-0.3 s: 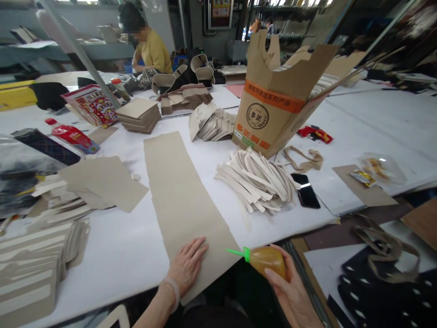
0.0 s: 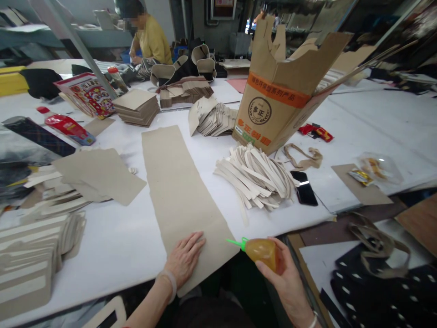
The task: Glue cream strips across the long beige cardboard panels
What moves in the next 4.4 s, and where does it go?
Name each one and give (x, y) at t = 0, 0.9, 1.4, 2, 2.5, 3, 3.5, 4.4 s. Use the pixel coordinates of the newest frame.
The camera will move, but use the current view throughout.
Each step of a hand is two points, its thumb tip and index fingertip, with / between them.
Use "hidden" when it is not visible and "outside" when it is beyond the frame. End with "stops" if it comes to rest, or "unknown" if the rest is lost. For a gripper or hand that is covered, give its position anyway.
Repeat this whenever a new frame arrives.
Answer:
amber glue bottle with green nozzle: (260, 252) (244, 264) (241, 266) (241, 265) (241, 262) (242, 241) (225, 231) (211, 210)
left hand: (196, 252)/(205, 241) (196, 252)/(205, 241) (195, 252)/(205, 241) (196, 253)/(205, 241) (196, 252)/(205, 241) (195, 252)/(205, 241) (194, 252)/(205, 241) (192, 236)/(194, 217)
right hand: (261, 261)/(270, 240) (257, 276)/(243, 256) (258, 280)/(236, 264) (259, 278)/(236, 261) (259, 276)/(237, 257) (241, 251)/(250, 231) (239, 244)/(223, 225) (220, 218)/(213, 202)

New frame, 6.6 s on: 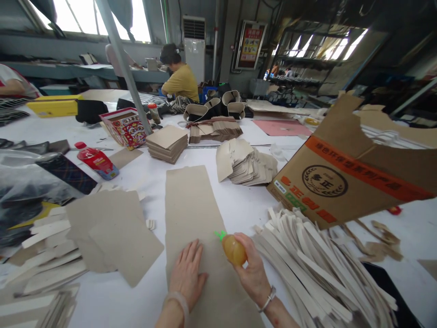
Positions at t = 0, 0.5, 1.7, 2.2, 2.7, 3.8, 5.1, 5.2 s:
amber glue bottle with green nozzle: (233, 249) (229, 248) (229, 205) (215, 199) (220, 193) (216, 179) (207, 173) (208, 173)
left hand: (201, 276)/(202, 248) (200, 273)/(201, 246) (199, 250)/(199, 229) (197, 230)/(193, 207) (197, 230)/(193, 207) (198, 230)/(193, 208) (193, 223)/(193, 208) (191, 216)/(190, 202)
right hand: (239, 259)/(235, 239) (235, 258)/(232, 236) (226, 208)/(236, 198) (219, 206)/(216, 191) (217, 196)/(226, 187) (212, 182)/(220, 174) (211, 178)/(207, 166) (211, 177)/(207, 166)

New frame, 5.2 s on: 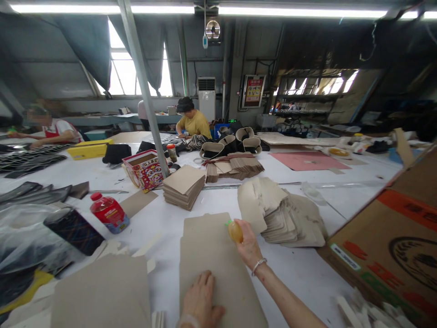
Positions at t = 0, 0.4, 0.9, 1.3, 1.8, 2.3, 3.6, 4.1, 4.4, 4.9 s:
amber glue bottle with green nozzle: (236, 231) (234, 232) (216, 229) (198, 233) (208, 226) (211, 258) (213, 299) (207, 304) (219, 286) outside
left hand: (217, 310)/(214, 277) (195, 252)/(189, 235) (194, 255)/(187, 240) (194, 257)/(187, 241) (192, 256)/(186, 240) (181, 299)/(189, 280) outside outside/(188, 325) outside outside
right hand: (240, 238)/(234, 221) (234, 237)/(234, 222) (212, 235)/(221, 219) (201, 241)/(198, 224) (203, 231)/(214, 219) (208, 268)/(215, 243) (211, 314)/(217, 278) (212, 319)/(206, 288) (215, 299)/(228, 271) outside

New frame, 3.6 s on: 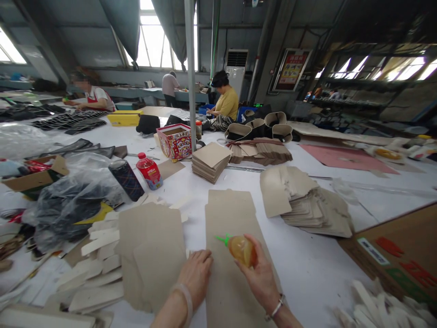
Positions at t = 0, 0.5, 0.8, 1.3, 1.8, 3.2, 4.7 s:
amber glue bottle with green nozzle: (241, 250) (235, 252) (246, 243) (246, 287) (241, 293) outside outside
left hand: (207, 271)/(215, 266) (206, 274)/(215, 264) (207, 281)/(216, 271) outside/(217, 313) outside/(217, 313) outside outside
right hand: (239, 259)/(245, 236) (238, 263)/(235, 241) (243, 250)/(254, 234) (246, 302)/(250, 270) (243, 305)/(246, 273) outside/(280, 323) outside

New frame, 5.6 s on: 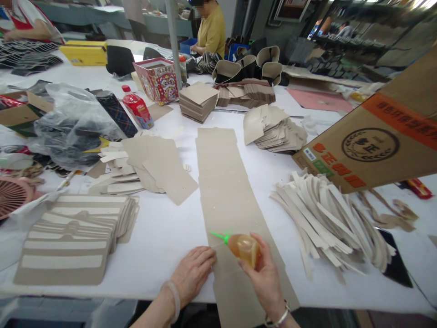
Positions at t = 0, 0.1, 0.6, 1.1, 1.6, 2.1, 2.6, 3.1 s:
amber glue bottle with green nozzle: (244, 249) (252, 247) (259, 298) (256, 307) outside outside outside outside
left hand: (210, 269)/(219, 262) (210, 273)/(219, 266) (218, 311)/(228, 300) (216, 311)/(228, 301) (216, 313)/(227, 302) (216, 313)/(228, 301) (217, 317)/(229, 307) (219, 319)/(230, 307)
right hand: (243, 259)/(252, 236) (250, 257)/(261, 237) (261, 313)/(263, 281) (262, 320)/(259, 291) outside/(288, 311) outside outside/(288, 326) outside

